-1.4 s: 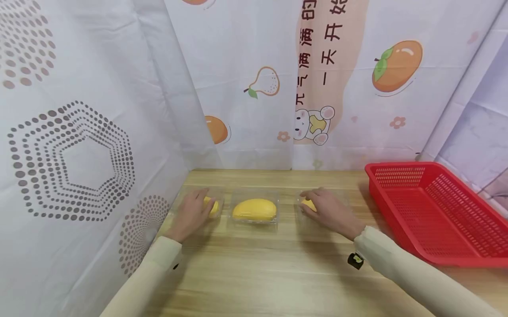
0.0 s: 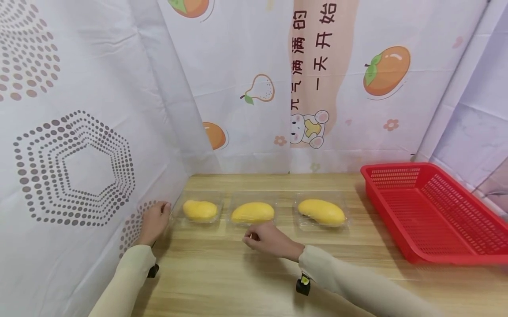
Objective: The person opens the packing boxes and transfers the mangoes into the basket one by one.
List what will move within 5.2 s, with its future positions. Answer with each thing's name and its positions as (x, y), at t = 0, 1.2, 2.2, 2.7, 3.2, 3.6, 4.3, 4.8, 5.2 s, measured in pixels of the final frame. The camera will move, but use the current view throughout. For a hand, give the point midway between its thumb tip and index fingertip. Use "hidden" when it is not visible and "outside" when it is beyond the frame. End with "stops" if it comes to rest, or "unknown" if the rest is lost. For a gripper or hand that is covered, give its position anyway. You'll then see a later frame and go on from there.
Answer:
left hand: (163, 206) (165, 216) (167, 222) stops
right hand: (242, 245) (212, 240) (195, 227) (181, 228) (170, 229) (163, 227) (167, 228) stops

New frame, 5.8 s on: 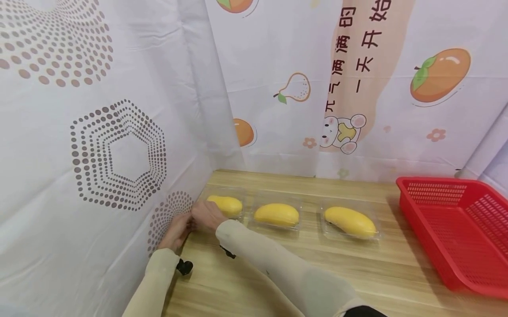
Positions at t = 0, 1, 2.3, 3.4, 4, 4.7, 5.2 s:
right hand: (190, 222) (199, 215) (223, 218) (223, 215) (225, 207) (230, 192) (237, 178)

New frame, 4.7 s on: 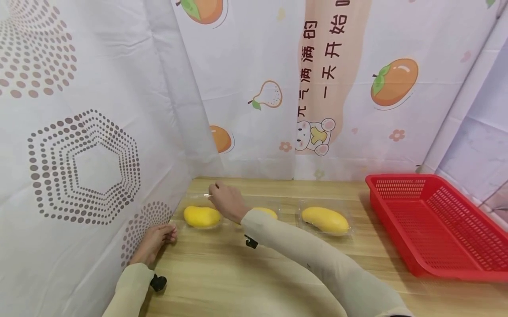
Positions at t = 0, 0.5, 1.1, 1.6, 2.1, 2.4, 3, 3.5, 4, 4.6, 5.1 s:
right hand: (207, 199) (214, 184) (217, 181) (224, 187) (227, 191) (226, 196) (224, 198) (221, 200) (220, 200) (218, 203) (204, 212)

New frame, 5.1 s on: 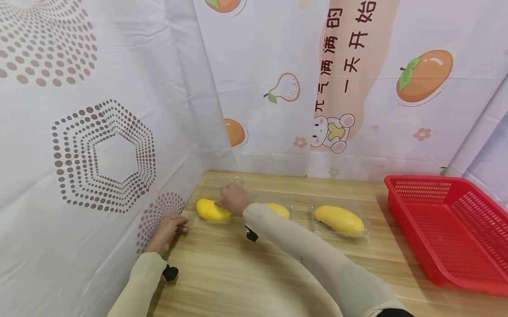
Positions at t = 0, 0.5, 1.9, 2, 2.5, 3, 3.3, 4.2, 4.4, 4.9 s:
yellow mango: (213, 210) (211, 210) (211, 209) (211, 209) (210, 208) (210, 203) (211, 201) (214, 196) (216, 197) (221, 195)
right hand: (217, 205) (213, 218) (213, 218) (214, 219) (214, 215) (215, 209) (216, 208) (220, 203) (221, 202) (226, 198)

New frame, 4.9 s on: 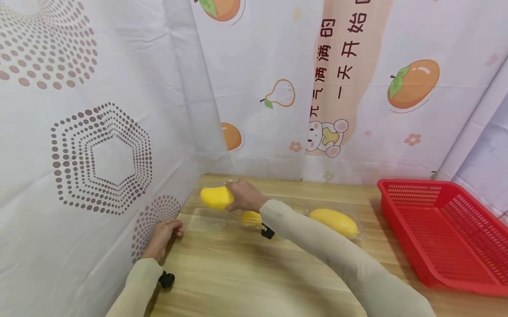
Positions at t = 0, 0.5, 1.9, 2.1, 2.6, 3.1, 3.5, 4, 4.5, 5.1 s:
yellow mango: (217, 197) (220, 199) (236, 195) (238, 194) (247, 193) (255, 192) (267, 190) (276, 189) (288, 190) (300, 187)
right hand: (222, 201) (225, 202) (241, 199) (244, 198) (252, 197) (261, 195) (273, 194) (283, 193) (294, 194) (306, 193)

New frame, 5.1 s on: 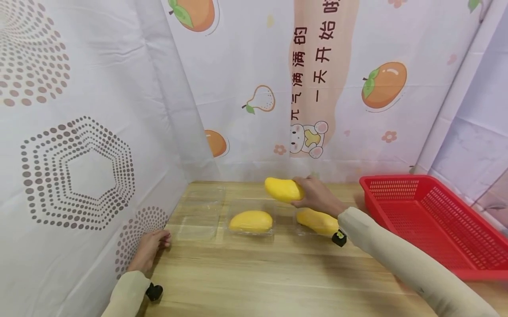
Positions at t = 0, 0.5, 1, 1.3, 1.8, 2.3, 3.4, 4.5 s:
yellow mango: (283, 189) (296, 188) (308, 184) (315, 184) (327, 182) (341, 181) (376, 185) (397, 200)
right hand: (290, 194) (303, 193) (314, 189) (320, 189) (334, 188) (345, 188) (382, 191) (406, 208)

